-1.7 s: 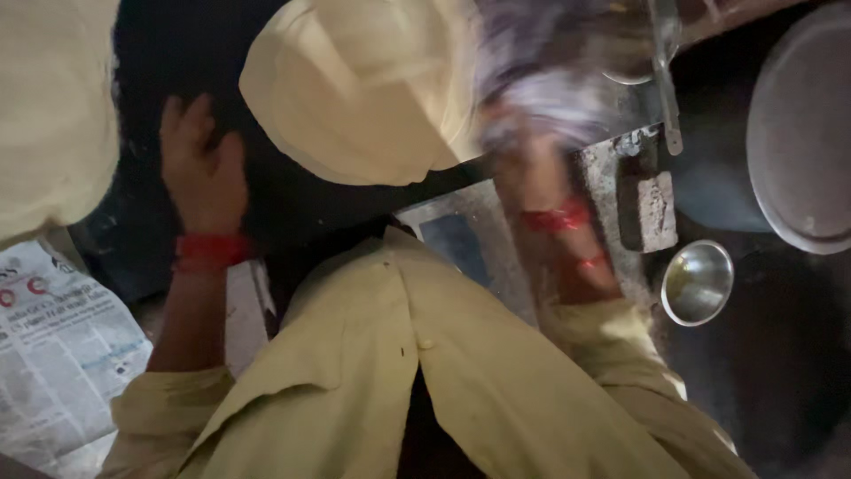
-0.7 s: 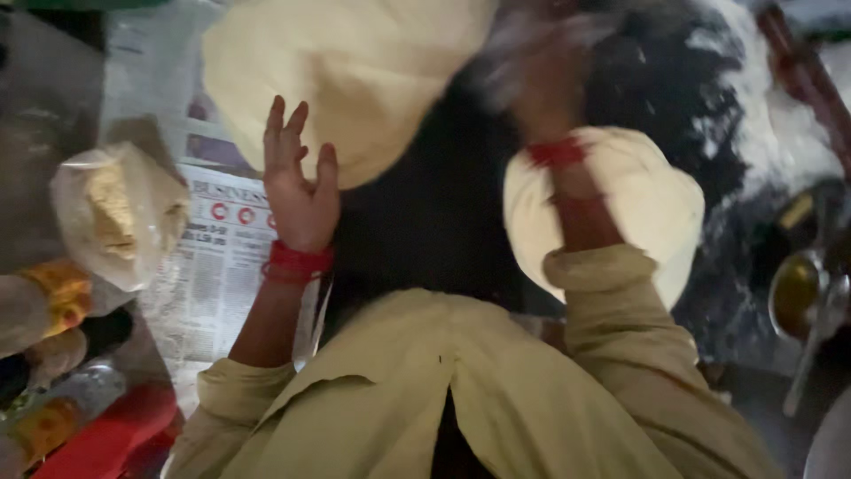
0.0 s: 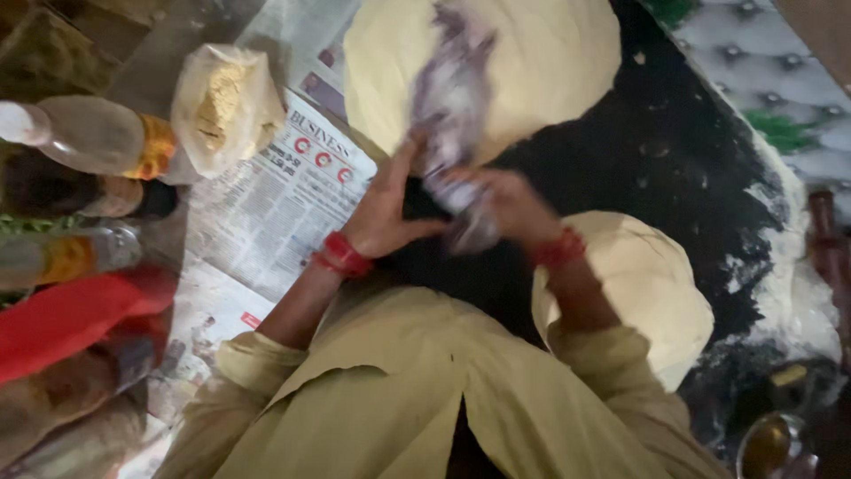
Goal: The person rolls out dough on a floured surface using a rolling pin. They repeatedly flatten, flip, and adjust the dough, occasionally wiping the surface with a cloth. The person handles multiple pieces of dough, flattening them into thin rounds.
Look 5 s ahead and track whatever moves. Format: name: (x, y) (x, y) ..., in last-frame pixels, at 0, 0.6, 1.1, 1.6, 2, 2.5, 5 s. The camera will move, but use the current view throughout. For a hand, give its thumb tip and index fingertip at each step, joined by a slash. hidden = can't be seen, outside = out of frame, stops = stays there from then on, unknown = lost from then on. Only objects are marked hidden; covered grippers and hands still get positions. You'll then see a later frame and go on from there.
purple checked cloth: (452, 120) (303, 220) (278, 199) (278, 199) (278, 199) (274, 195) (415, 74)
thin round dough sheet: (525, 47) (521, 61) (500, 51) (480, 123) (637, 321) (638, 309) (636, 300)
left hand: (441, 224)/(415, 133) (274, 183)/(226, 142) (420, 108)/(431, 69) (506, 140)/(508, 94) (548, 263)/(553, 203) (274, 186)/(224, 178) (328, 118)/(335, 106)
right hand: (478, 192)/(456, 180) (544, 63)/(545, 52) (535, 35)/(542, 24) (520, 149)/(553, 90) (687, 320)/(665, 273) (521, 289)/(550, 255) (491, 73)/(480, 65)

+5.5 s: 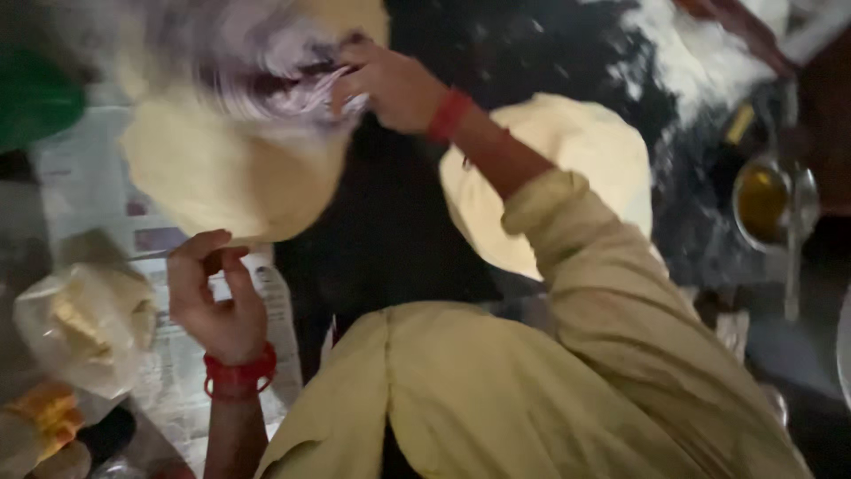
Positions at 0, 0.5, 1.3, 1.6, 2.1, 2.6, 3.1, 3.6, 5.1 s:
purple checked cloth: (253, 67) hidden hidden (587, 282) (450, 278) outside outside outside outside
thin round dough sheet: (245, 50) (245, 50) (245, 50) (245, 50) (245, 50) (245, 50) (216, 110) (263, 176) (545, 176)
left hand: (223, 262)/(224, 249) (370, 243)/(376, 240) (413, 226)/(425, 215) (414, 244)/(425, 232) (368, 244)/(369, 226) (276, 229)/(273, 214) (225, 176)/(217, 155) (305, 153)/(268, 124) (280, 272)/(245, 237)
right hand: (375, 65)/(364, 60) (616, 156)/(610, 154) (753, 278)/(748, 274) (659, 304)/(653, 306) (531, 272)/(507, 270) (358, 34)/(338, 21) (235, 61)/(225, 53) (299, 166)/(280, 113) outside

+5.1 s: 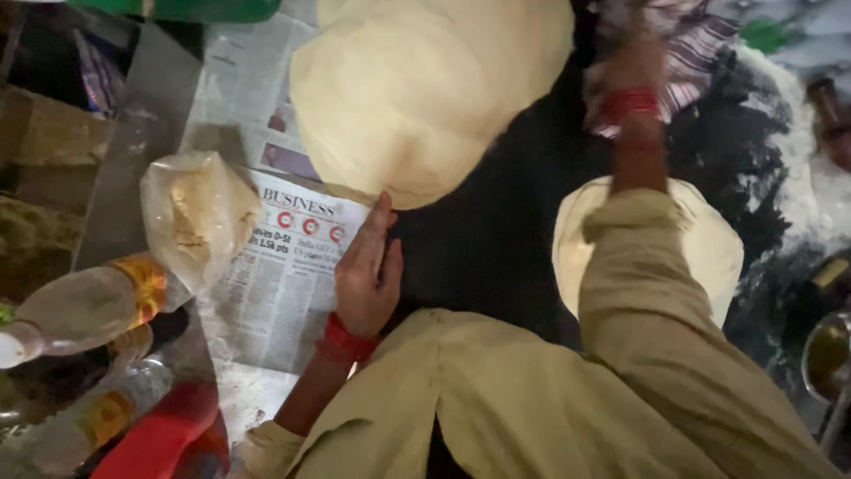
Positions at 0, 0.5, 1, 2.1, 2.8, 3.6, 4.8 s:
purple checked cloth: (672, 60) (411, 72) hidden (656, 60) (656, 60) (656, 60) (553, 1)
thin round dough sheet: (465, 47) (465, 47) (465, 47) (457, 19) (448, 41) (709, 330) (652, 262)
left hand: (393, 240)/(382, 196) (277, 175)/(250, 133) (264, 191)/(240, 154) (401, 139)/(403, 107) (399, 35)/(412, 7) (606, 275)/(613, 213) (305, 190)/(279, 147)
right hand: (592, 39)/(625, 7) (443, 135)/(436, 100) unknown

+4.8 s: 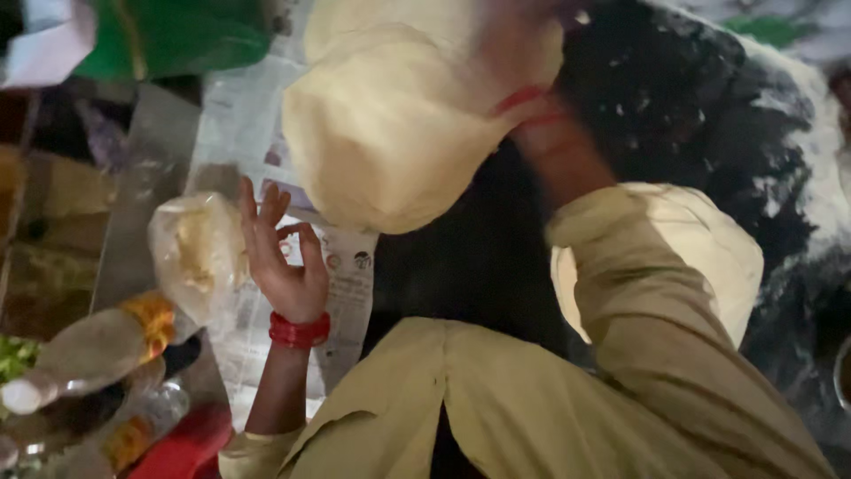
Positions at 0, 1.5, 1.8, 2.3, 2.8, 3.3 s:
purple checked cloth: (545, 16) hidden outside outside (583, 225) (619, 104)
left hand: (301, 224)/(274, 186) (458, 293)/(482, 275) (535, 307)/(573, 297) (545, 303)/(573, 291) (444, 281)/(461, 262) (394, 250)/(400, 225)

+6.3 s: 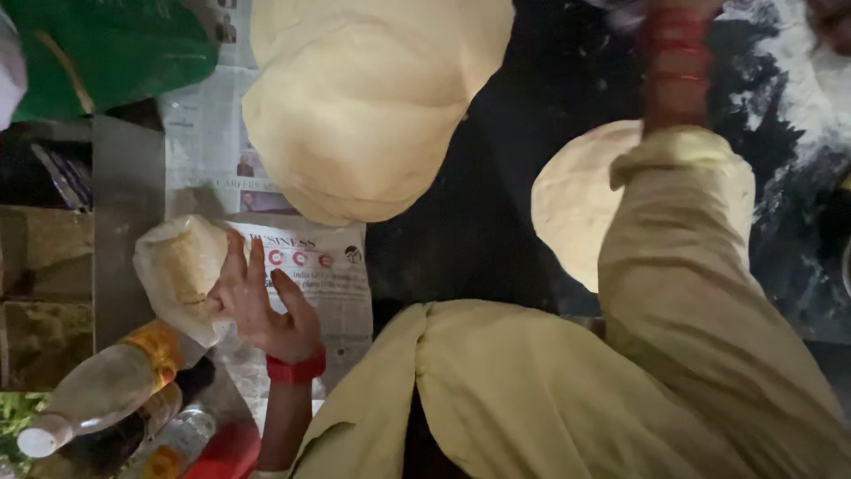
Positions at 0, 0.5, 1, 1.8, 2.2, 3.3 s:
purple checked cloth: hidden (455, 257) outside outside (602, 338) hidden
left hand: (274, 264)/(256, 233) (387, 242)/(384, 206) (483, 233)/(497, 200) (514, 244)/(542, 214) (485, 240)/(510, 210) (454, 245)/(472, 221)

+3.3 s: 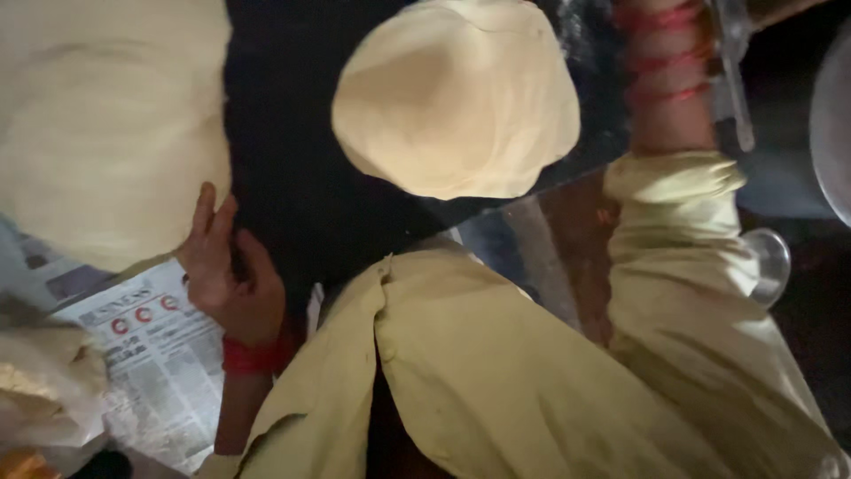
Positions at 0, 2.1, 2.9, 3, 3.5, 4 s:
thin round dough sheet: hidden hidden (134, 41) (124, 37) (31, 95) (452, 73)
left hand: (239, 229)/(231, 198) (104, 111)/(89, 86) (101, 89)/(100, 68) (82, 70)/(83, 47) (51, 63)/(56, 35) (286, 160)/(217, 115)

